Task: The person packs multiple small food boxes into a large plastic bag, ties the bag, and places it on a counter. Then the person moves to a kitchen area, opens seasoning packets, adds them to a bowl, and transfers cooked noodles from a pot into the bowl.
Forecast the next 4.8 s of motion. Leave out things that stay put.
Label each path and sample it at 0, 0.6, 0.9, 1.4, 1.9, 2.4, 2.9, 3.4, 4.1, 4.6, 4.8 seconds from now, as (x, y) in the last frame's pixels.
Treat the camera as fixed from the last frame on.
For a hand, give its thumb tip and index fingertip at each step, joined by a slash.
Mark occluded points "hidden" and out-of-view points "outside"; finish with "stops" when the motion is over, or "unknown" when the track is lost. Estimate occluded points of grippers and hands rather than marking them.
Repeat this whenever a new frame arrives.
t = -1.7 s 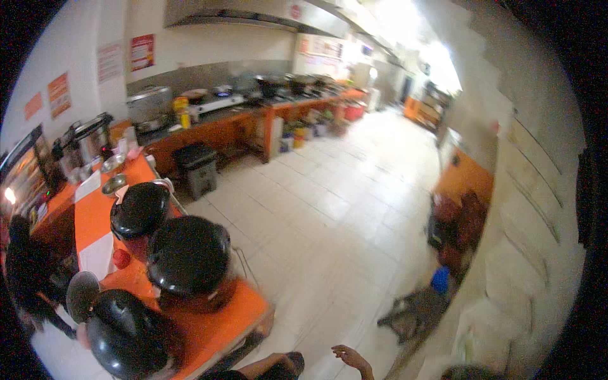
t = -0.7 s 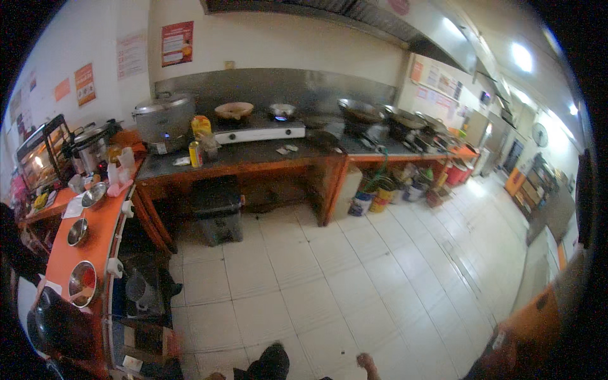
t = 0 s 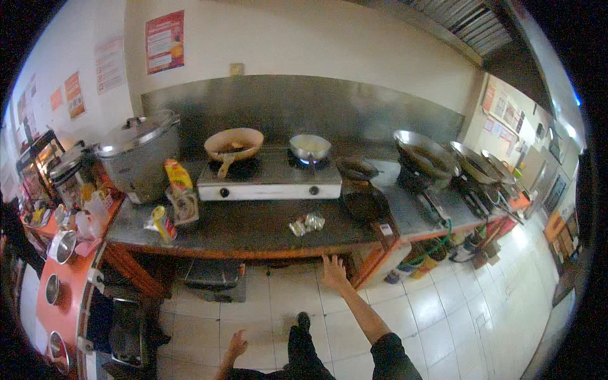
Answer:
left hand: (247, 344)/(245, 333) (265, 332)/(260, 328) (267, 335)/(263, 331) (272, 372)/(266, 367) outside unknown
right hand: (321, 276)/(326, 258) (309, 211)/(314, 213) (308, 243)/(307, 256) (285, 277)/(283, 284) outside outside/(217, 379) unknown

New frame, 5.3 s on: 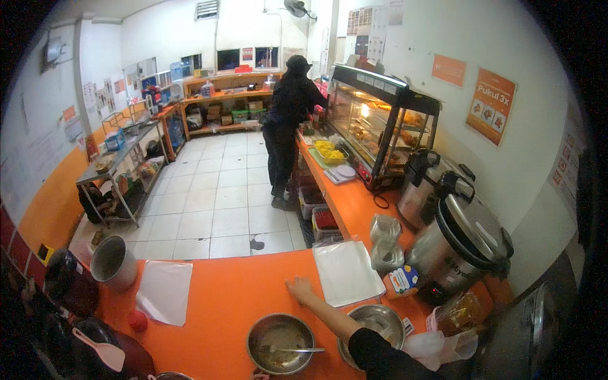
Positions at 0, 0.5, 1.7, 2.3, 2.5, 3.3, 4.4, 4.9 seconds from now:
steel bowl with fork: (281, 344) (281, 344) (275, 338) (281, 319) (278, 322) (266, 348) hidden hidden
black-handled scissors: hidden hidden hidden (268, 204) (268, 204) (253, 304) hidden hidden
left hand: (268, 373)/(267, 372) outside (261, 374)/(256, 368) (258, 346)/(255, 343) (253, 351)/(252, 348) (253, 372)/(238, 359) outside unknown
right hand: (298, 304)/(285, 278) (282, 280)/(278, 271) (308, 241)/(307, 229) (310, 186)/(311, 185) (295, 224)/(294, 224) (263, 309)/(266, 305) unknown

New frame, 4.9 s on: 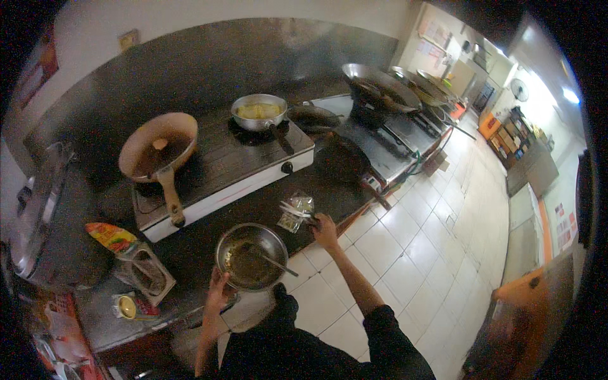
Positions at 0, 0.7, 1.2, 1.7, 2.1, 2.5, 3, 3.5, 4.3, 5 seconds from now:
steel bowl with fork: (252, 256) (251, 239) stops
black-handled scissors: (304, 217) (303, 229) (289, 236) (269, 196) (280, 239) (268, 241) (268, 241) (262, 243) (260, 240) (229, 227)
silver foil seasoning packet: (290, 221) (283, 239) (260, 284) (271, 233) (232, 250) (230, 252) (241, 248) (240, 254) (242, 252) (239, 244)
left hand: (228, 275)/(219, 262) (286, 243)/(283, 243) (269, 288)/(265, 284) (268, 237)/(267, 235) (238, 254)/(227, 260) (238, 251)/(231, 257) (247, 247)/(237, 253) (245, 253)/(241, 254) (245, 253)/(246, 252) (238, 255)/(233, 254)
right hand: (310, 227)/(315, 216) (302, 231)/(303, 229) (294, 231)/(286, 224) (270, 217)/(272, 210) (286, 248)/(271, 236) (278, 247)/(277, 246) (276, 246)/(277, 246) (268, 248)/(276, 241) (270, 241)/(272, 245) (240, 222)/(239, 219)

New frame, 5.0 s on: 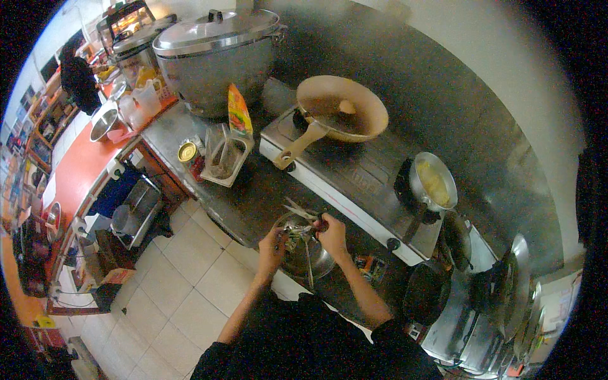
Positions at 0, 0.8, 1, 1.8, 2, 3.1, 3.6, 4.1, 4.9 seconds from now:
black-handled scissors: (308, 217) (302, 221) (306, 223) (330, 222) (318, 221) (344, 210) (186, 281) (233, 238) (324, 302)
silver foil seasoning packet: (297, 233) (303, 239) (308, 239) (318, 225) (309, 224) hidden (170, 269) (228, 232) hidden
left hand: (285, 237)/(284, 231) (296, 243)/(295, 227) (296, 243)/(297, 230) (305, 229)/(306, 222) (300, 224)/(300, 218) (251, 236)/(251, 224) (192, 331)/(190, 330) (183, 338)/(184, 339) (171, 278)/(173, 280)
right hand: (319, 224)/(322, 222) (310, 236)/(313, 224) (310, 235)/(309, 228) (330, 227)/(330, 216) (319, 225)/(316, 220) (343, 227)/(344, 219) (184, 279)/(183, 278) (230, 246)/(232, 243) (316, 321)/(310, 317)

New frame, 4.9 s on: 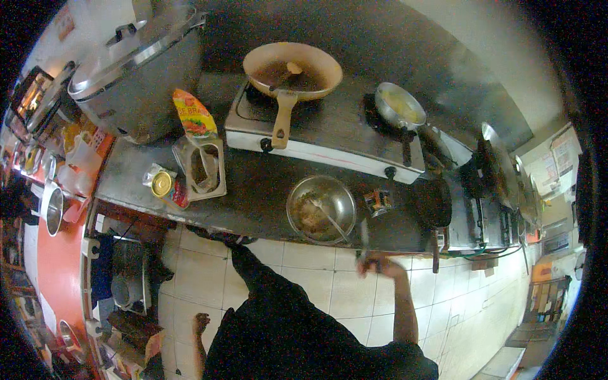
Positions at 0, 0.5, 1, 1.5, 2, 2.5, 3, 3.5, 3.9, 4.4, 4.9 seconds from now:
black-handled scissors: (364, 247) (363, 196) (333, 192) (265, 193) (260, 214) (217, 224) (223, 224) (228, 236) (243, 238) (250, 242) (281, 231)
clear sauce and oil sachets: (379, 201) (369, 195) (283, 231) (215, 252) (194, 263) (191, 279) (175, 275) (183, 276) (177, 277) (188, 274) (225, 248)
left hand: (204, 316)/(207, 316) (207, 298)/(209, 297) (285, 236)/(275, 219) (208, 255)/(202, 236) (186, 258)/(196, 246) (209, 264)/(211, 255) (194, 264)/(169, 259) (193, 260)/(173, 244) (186, 259)/(176, 253) (197, 256)/(185, 250) (236, 233)/(224, 221)
right hand: (369, 266)/(359, 267) (375, 204)/(379, 203) (304, 215)/(314, 211) (248, 228)/(255, 214) (236, 230)/(235, 225) (201, 251)/(192, 233) (210, 252)/(207, 246) (219, 263)/(210, 228) (257, 266)/(245, 225) (263, 268)/(264, 245) (293, 255)/(296, 245)

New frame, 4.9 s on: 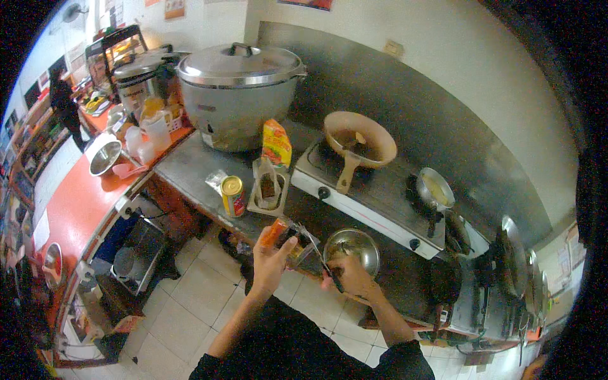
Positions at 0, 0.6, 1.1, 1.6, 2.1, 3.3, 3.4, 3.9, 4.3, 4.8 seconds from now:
black-handled scissors: (321, 258) (360, 270) (364, 267) (364, 270) (359, 265) (316, 230) (321, 224) (307, 221) (295, 217) (295, 217)
clear sauce and oil sachets: (290, 240) (340, 242) (346, 244) (346, 250) (341, 252) (303, 235) (303, 237) (301, 240) (350, 254) (345, 264)
left hand: (294, 239)/(287, 228) (336, 232)/(334, 225) (348, 238)/(346, 232) (350, 243)/(348, 236) (336, 237)/(339, 234) (294, 224)/(303, 221) (290, 226)/(299, 221) (293, 231)/(296, 223) (343, 250)/(353, 238) (342, 258)/(348, 253)
right hand: (324, 281)/(329, 274) (360, 287)/(363, 285) (361, 287)/(366, 286) (361, 283)/(366, 282) (353, 277)/(363, 275) (315, 246)/(333, 251) (316, 241)/(333, 247) (319, 229)/(316, 224) (353, 255)/(354, 249) (353, 267)/(355, 265)

